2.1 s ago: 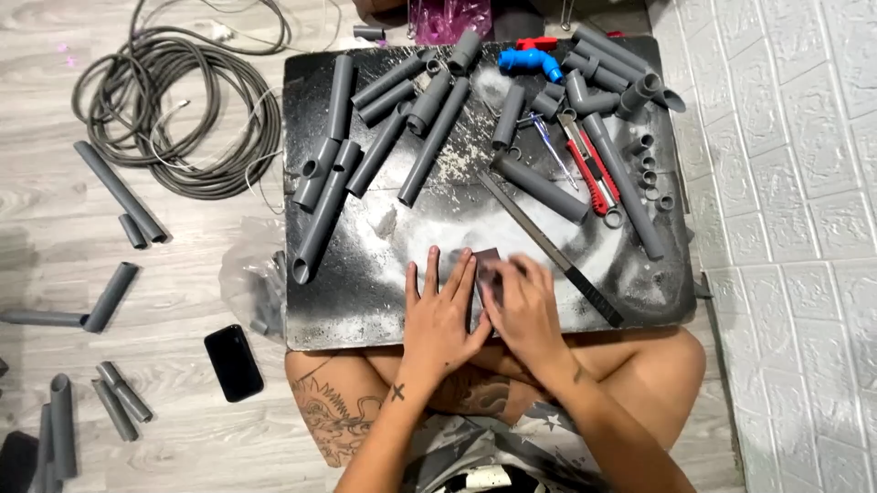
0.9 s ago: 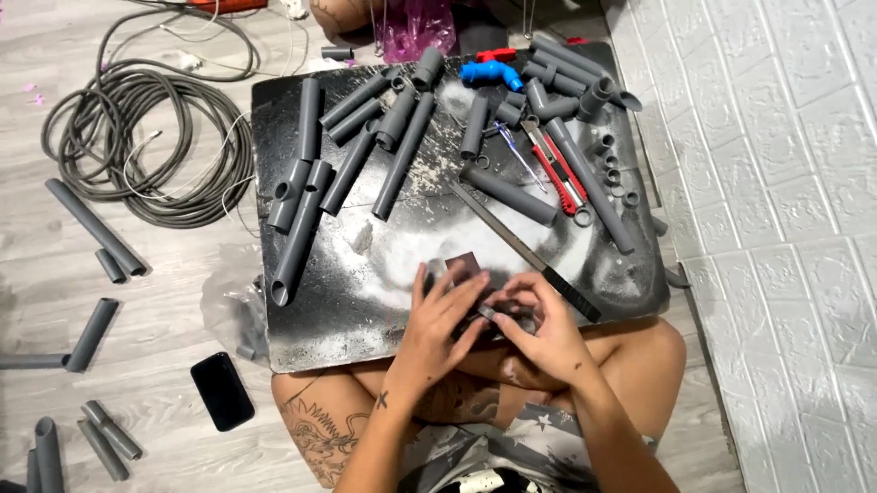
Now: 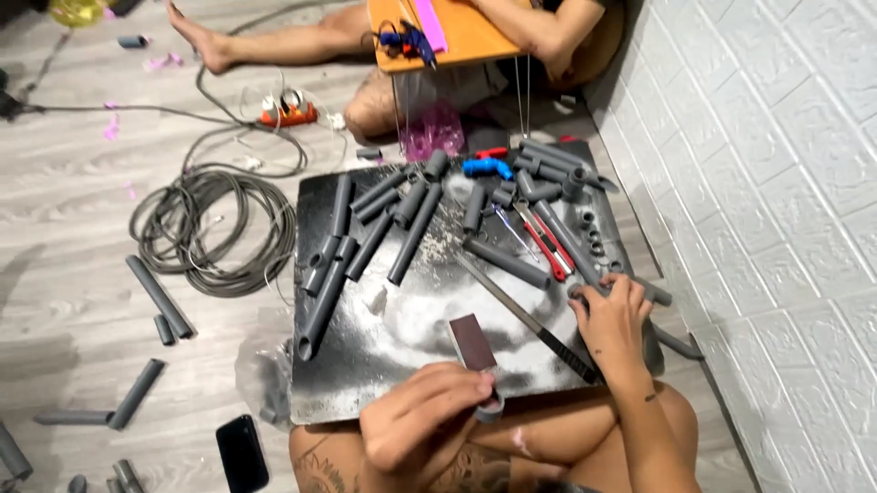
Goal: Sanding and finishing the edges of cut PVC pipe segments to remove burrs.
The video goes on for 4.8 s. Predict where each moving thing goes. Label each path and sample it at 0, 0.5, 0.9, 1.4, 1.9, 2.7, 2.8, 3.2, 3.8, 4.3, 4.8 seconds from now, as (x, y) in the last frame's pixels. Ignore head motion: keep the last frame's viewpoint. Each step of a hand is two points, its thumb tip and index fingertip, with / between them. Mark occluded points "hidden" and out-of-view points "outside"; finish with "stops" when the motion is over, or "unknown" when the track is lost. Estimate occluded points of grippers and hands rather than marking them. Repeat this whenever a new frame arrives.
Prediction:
small gray PVC ring: (489, 405) (482, 404) (477, 366) (477, 369) (484, 361) (470, 376) (468, 376) (470, 379) (475, 380) (476, 383) (472, 390)
small gray PVC ring: (575, 293) (558, 337) (504, 368) (504, 371) (511, 365) (498, 380) (499, 380) (493, 380) (497, 383) stops
left hand: (486, 407)/(490, 391) (474, 405)/(480, 385) (474, 378)/(478, 354) (469, 377)/(479, 357) (382, 340)/(398, 374) (460, 376)/(464, 373) (456, 376)/(460, 373) (458, 377)/(462, 376) (463, 379)/(468, 376) (462, 378)/(469, 379) (475, 389)/(475, 377)
right hand: (573, 302)/(578, 295) (562, 355)/(581, 323) (499, 383)/(502, 374) (495, 379)/(504, 340) (500, 364)/(512, 331) (489, 385)/(499, 376) (494, 384)/(499, 381) (488, 399)/(495, 381) (489, 383)/(492, 378) (493, 384)/(515, 323) (486, 391)/(508, 326)

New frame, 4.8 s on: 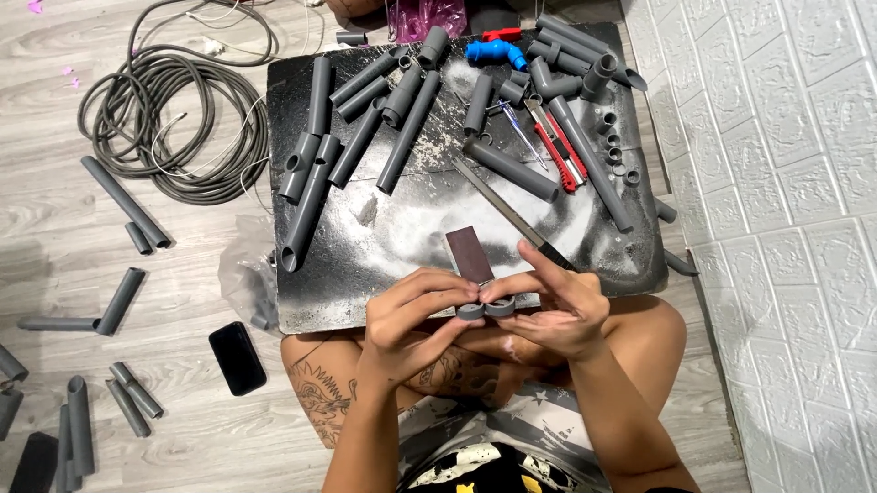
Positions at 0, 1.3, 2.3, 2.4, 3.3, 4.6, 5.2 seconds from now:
small gray PVC ring: (470, 311) (384, 262) stops
small gray PVC ring: (500, 307) (463, 247) (469, 254) (463, 242) stops
left hand: (475, 309)/(476, 297) (450, 264)/(438, 231) (451, 262)/(440, 224) (451, 262)/(441, 224) (456, 266)/(447, 231) stops
right hand: (487, 312)/(514, 241) (464, 256)/(459, 248) (467, 264)/(458, 253) (462, 252)/(452, 239) (467, 248)/(454, 238) stops

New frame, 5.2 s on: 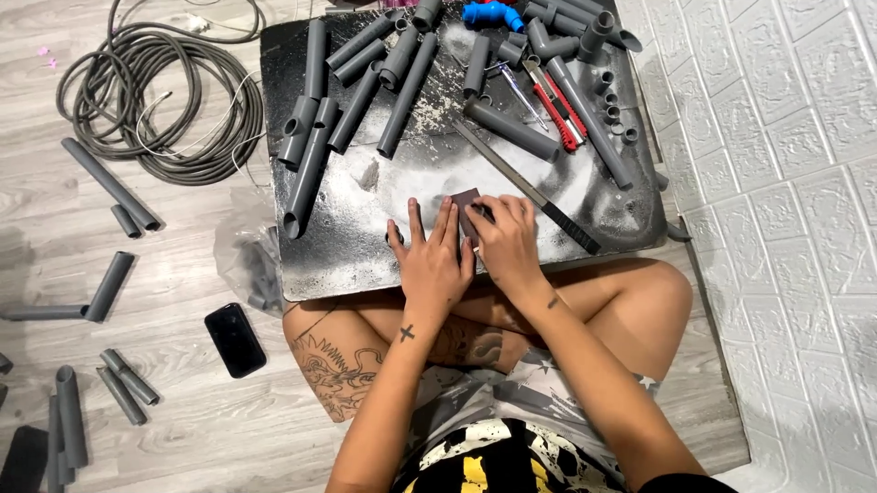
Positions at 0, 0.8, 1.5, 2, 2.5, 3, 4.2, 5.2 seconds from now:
small gray PVC ring: (478, 212) (482, 227) (479, 227) (482, 211) (477, 222) (489, 216) (486, 230) (476, 204)
right hand: (479, 221)/(465, 209) (483, 236)/(467, 226) (472, 236)/(462, 228) (483, 221)/(468, 210) (475, 230)/(461, 221) (486, 226)/(473, 215) (484, 238)/(471, 228) (475, 211)/(459, 201)

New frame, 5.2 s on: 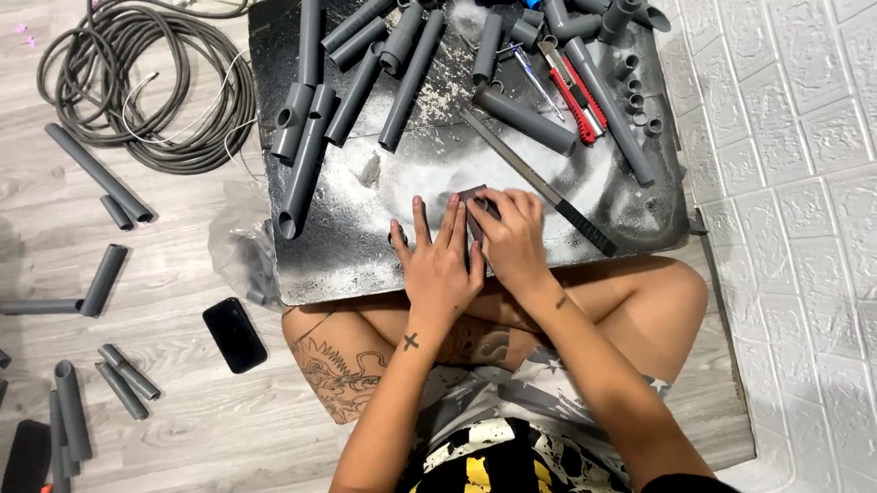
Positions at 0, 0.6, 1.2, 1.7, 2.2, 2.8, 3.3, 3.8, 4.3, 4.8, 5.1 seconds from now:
small gray PVC ring: (484, 205) (489, 219) (493, 226) (489, 221) (488, 212) (478, 201) (518, 236) (594, 322) (595, 297) (508, 247) (480, 227)
right hand: (483, 213)/(466, 202) (487, 228)/(472, 219) (493, 232)/(476, 224) (488, 229)/(473, 220) (488, 222)/(470, 212) (475, 209)/(461, 197) (517, 245)/(520, 222) (593, 337)/(612, 313) (606, 313)/(609, 284) (495, 239)/(495, 237) (479, 231)/(479, 231)

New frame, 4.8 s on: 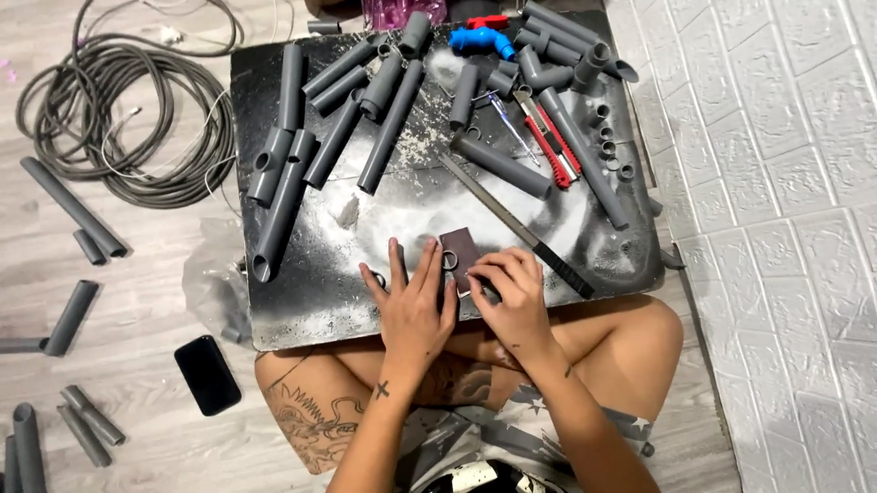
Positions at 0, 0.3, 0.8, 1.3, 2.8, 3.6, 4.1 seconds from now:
small gray PVC ring: (482, 282) (455, 262) (475, 265) (467, 255) stops
right hand: (470, 274)/(469, 273) (454, 265)/(454, 265) (470, 274)/(459, 267) (461, 261)/(451, 252) (464, 257)/(449, 245) stops

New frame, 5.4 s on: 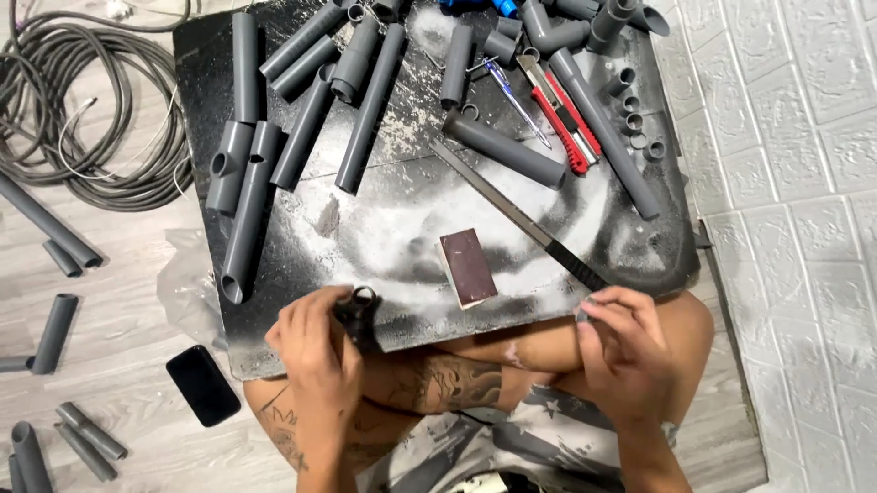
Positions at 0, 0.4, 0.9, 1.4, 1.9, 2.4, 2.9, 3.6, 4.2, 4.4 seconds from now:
small gray PVC ring: (363, 296) (370, 284) (379, 292) (462, 177) (440, 217) (513, 369) (530, 412) (511, 386) (478, 365) (483, 378)
small gray PVC ring: (582, 314) (582, 318) (579, 297) (492, 177) (592, 373) (543, 389) (551, 414) (544, 408) (518, 389) (527, 389)
left hand: (341, 330)/(347, 289) (383, 302)/(368, 272) (382, 308)/(372, 279) (477, 195)/(466, 159) (459, 246)/(452, 205) (537, 431)/(537, 382) (553, 483)/(552, 438) (531, 448)/(517, 399) (487, 392)/(476, 383) (488, 400)/(478, 394)
right hand: (580, 327)/(583, 309) (572, 336)/(586, 316) (569, 322)/(587, 291) (492, 189)/(492, 163) (579, 399)/(620, 360) (542, 400)/(553, 392) (542, 421)/(568, 397) (519, 416)/(544, 406) (524, 395)/(523, 397) (522, 392)/(527, 375)

